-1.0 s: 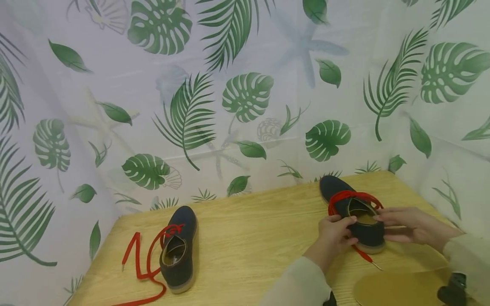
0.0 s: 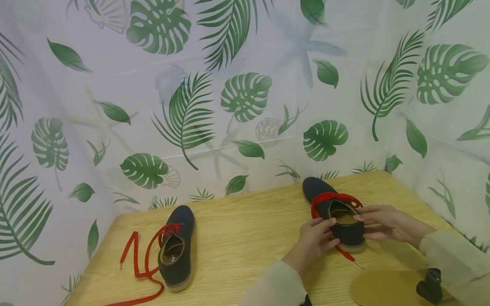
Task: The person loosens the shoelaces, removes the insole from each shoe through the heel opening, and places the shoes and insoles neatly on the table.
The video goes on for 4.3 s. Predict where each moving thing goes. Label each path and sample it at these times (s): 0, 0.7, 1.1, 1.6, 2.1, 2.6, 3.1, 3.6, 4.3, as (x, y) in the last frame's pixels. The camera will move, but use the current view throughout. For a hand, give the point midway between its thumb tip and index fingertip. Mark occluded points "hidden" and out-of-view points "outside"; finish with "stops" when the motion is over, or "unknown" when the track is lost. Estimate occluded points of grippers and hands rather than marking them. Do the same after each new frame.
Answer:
navy shoe with red laces: (335, 214) (328, 215) (321, 216) (314, 218) (305, 221) (298, 226) (295, 227) (294, 227) (287, 229)
left hand: (330, 213) (323, 215) (318, 216) (310, 219) (302, 223) (297, 228) (296, 231) (298, 231) (299, 234)
right hand: (354, 209) (347, 209) (341, 210) (334, 212) (326, 214) (320, 217) (318, 219) (326, 225) (313, 225)

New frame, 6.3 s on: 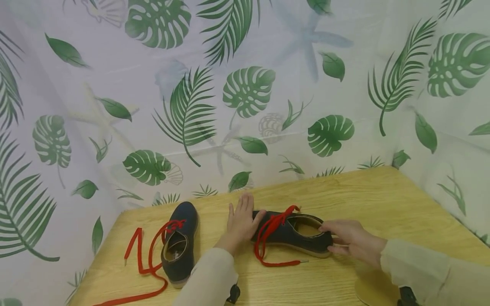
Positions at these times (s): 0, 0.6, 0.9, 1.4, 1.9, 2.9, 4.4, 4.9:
navy shoe with red laces: (288, 232) (284, 230) (282, 231) (277, 238) (273, 246) (267, 258) (265, 259) (264, 261)
red shoelace: (271, 226) (271, 226) (271, 226) (271, 226) (271, 226) (271, 226) (254, 257) (249, 259)
right hand: (320, 221) (318, 217) (317, 217) (313, 221) (314, 225) (306, 235) stops

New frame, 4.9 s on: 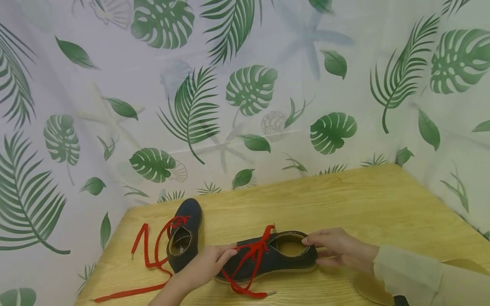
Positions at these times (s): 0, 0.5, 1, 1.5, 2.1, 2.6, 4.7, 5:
red shoelace: (251, 252) (250, 250) (245, 254) (247, 250) (241, 247) (232, 239) hidden (222, 248)
left hand: (248, 243) (248, 243) (247, 221) (233, 216) (217, 211) (193, 208) unknown

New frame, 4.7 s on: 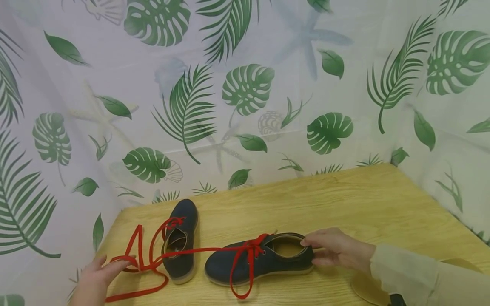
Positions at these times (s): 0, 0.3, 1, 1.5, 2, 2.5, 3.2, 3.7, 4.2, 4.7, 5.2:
red shoelace: hidden (218, 250) (218, 250) (218, 250) (218, 250) (234, 250) (249, 248) (251, 241) (247, 239) (233, 237) (210, 244)

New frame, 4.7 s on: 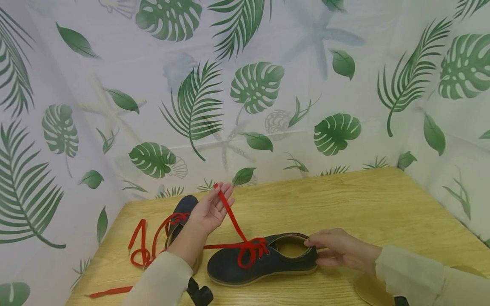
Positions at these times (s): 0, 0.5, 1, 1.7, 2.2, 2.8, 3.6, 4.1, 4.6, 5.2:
red shoelace: (239, 235) (216, 241) (206, 244) (206, 243) (206, 243) (206, 243) (206, 243) (206, 243) (206, 239) (205, 238)
left hand: (231, 181) (188, 180) (149, 210) (127, 240) (165, 211) (208, 213) (257, 235) (271, 235) stops

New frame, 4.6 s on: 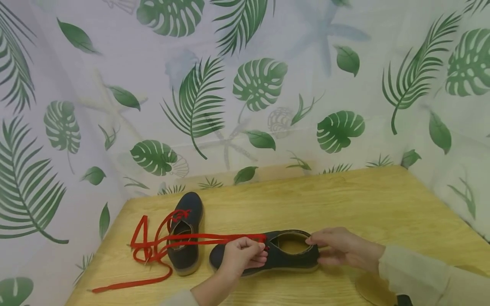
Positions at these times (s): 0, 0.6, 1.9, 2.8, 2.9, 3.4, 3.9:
red shoelace: (209, 239) (208, 239) (208, 237) (210, 233) (210, 233) (212, 217) (207, 217)
left hand: (271, 237) (273, 235) (268, 223) (256, 212) (253, 211) (224, 199) (198, 191)

